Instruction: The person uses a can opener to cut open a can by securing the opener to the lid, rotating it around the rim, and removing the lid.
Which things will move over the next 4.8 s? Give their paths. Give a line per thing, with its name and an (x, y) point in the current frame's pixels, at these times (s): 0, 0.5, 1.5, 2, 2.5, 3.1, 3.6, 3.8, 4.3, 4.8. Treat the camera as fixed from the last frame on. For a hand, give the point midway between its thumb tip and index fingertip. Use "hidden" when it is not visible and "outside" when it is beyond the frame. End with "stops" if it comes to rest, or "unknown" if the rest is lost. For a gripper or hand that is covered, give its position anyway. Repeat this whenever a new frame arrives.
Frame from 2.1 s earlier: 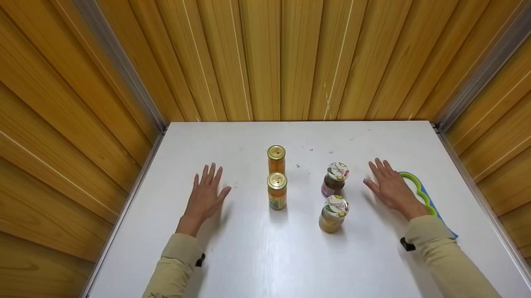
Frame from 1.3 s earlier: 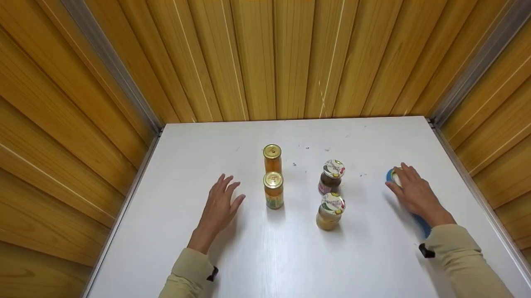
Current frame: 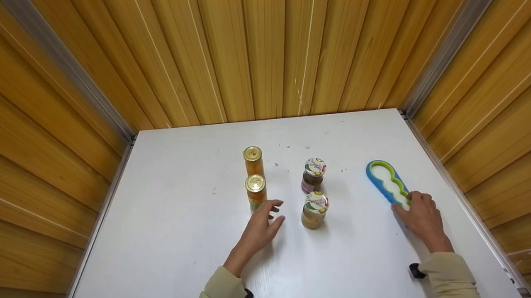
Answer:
blue and green jar opener: (391, 188) (390, 187) (386, 189) (376, 193) (360, 192) (331, 202) (320, 200) stops
left hand: (289, 212) (311, 211) (327, 211) (328, 212) (327, 213) (328, 211) stops
right hand: (407, 205) (403, 208) (396, 217) (386, 224) (373, 223) (350, 229) (344, 229) (344, 229) (343, 224) (339, 212)

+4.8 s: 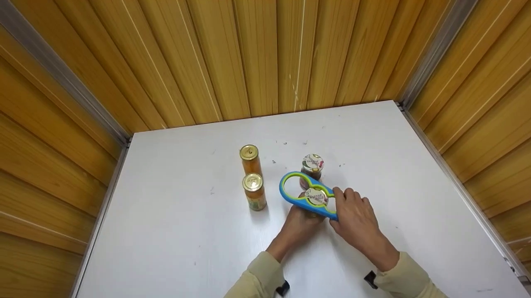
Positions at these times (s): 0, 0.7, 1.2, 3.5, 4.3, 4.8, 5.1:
blue and green jar opener: (314, 197) (313, 198) (312, 204) (315, 227) (330, 213) (337, 210) (341, 206)
short glass jar of yellow jam: (314, 215) hidden hidden (307, 247) (284, 253) (258, 249) (245, 242)
white fruit-patterned lid: (316, 197) (314, 198) (316, 204) (319, 224) (335, 212) (342, 210) (346, 206)
left hand: (326, 204) (325, 206) (327, 213) (312, 254) (293, 266) (268, 261) (256, 251)
right hand: (338, 207) (338, 214) (341, 213) (337, 222) (353, 215) (359, 214) (363, 211)

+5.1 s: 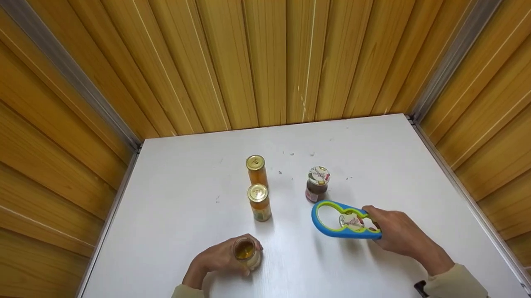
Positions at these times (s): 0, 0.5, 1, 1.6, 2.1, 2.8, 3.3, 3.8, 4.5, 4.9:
blue and green jar opener: (347, 221) (355, 216) (354, 215) (353, 215) (351, 215) (353, 214) (351, 213) (352, 214) (343, 218) (329, 223)
short glass jar of yellow jam: (247, 253) (226, 227) (220, 204) (214, 185) (208, 174) (207, 175) (208, 180) stops
white fruit-patterned lid: (352, 221) (360, 217) (358, 216) (358, 215) (355, 215) (357, 214) (355, 214) (357, 215) (348, 218) (334, 223)
left hand: (259, 264) (242, 233) (234, 206) (225, 185) (218, 175) (213, 177) (210, 182) (213, 201) (246, 219) (275, 229)
right hand: (370, 228) (378, 223) (377, 222) (376, 222) (372, 223) (375, 221) (374, 221) (375, 222) (367, 224) (351, 229)

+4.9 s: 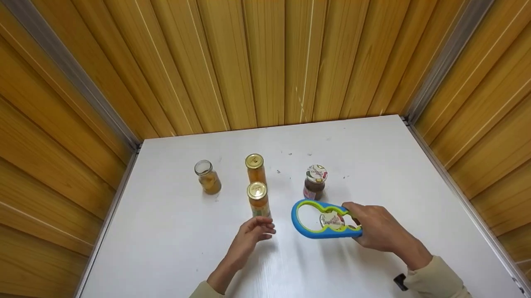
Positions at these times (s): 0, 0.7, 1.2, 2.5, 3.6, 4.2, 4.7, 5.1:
blue and green jar opener: (327, 220) (308, 235) (302, 241) (297, 242) (308, 236) (311, 235) stops
white fruit-patterned lid: (332, 220) (313, 235) (307, 240) (301, 242) (225, 220) (206, 204) (210, 205) (211, 205)
left hand: (273, 226) (306, 231) (309, 236) (304, 236) (231, 214) (214, 202) (216, 206) (218, 206)
right hand: (348, 225) (329, 235) (322, 241) (316, 242) (325, 239) (329, 239) stops

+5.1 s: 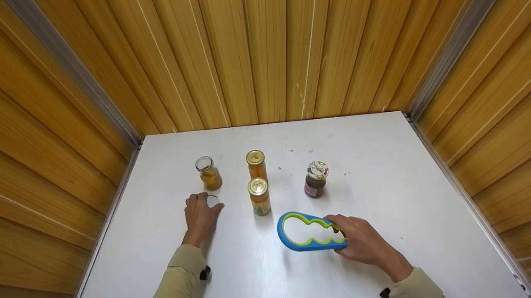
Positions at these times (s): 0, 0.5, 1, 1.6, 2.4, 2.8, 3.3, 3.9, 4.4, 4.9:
blue and green jar opener: (313, 233) (314, 231) (315, 230) (316, 225) (312, 211) (308, 199) (293, 199) (289, 213) (291, 216) (291, 224)
tall glass jar of orange preserve: (260, 200) (260, 200) (260, 200) (260, 200) (261, 202) (268, 210) (281, 220) (292, 226) (294, 230) hidden
gold metal lid: (258, 186) (258, 186) (258, 186) (258, 186) (259, 189) (267, 197) (281, 209) (293, 214) (295, 218) (296, 225)
left hand: (219, 202) (214, 199) (229, 198) (258, 193) (272, 193) (280, 201) (291, 209) (304, 219) (308, 223) (309, 230)
right hand: (331, 236) (333, 235) (334, 234) (335, 231) (334, 220) (330, 210) (318, 209) (315, 219) (319, 226) (322, 236)

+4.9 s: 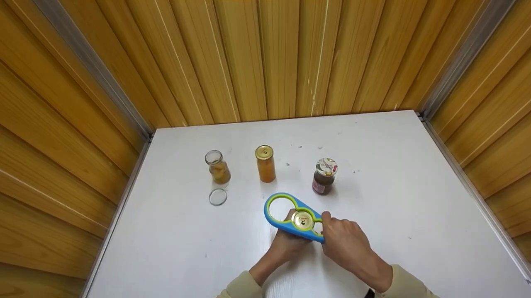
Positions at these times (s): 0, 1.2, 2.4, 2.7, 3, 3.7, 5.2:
blue and green jar opener: (299, 219) (298, 236) (294, 261) (301, 251) (316, 239) (343, 226) (359, 218)
tall glass jar of orange preserve: hidden hidden hidden (292, 260) (292, 260) (296, 241) (294, 184)
gold metal lid: (303, 221) (303, 237) (300, 255) (307, 247) (322, 238) (347, 226) (362, 218)
left hand: (316, 226) (319, 245) (302, 263) (301, 269) (303, 272) (310, 250) (301, 186)
right hand: (329, 232) (329, 241) (320, 249) (327, 245) (340, 240) (363, 234) (377, 230)

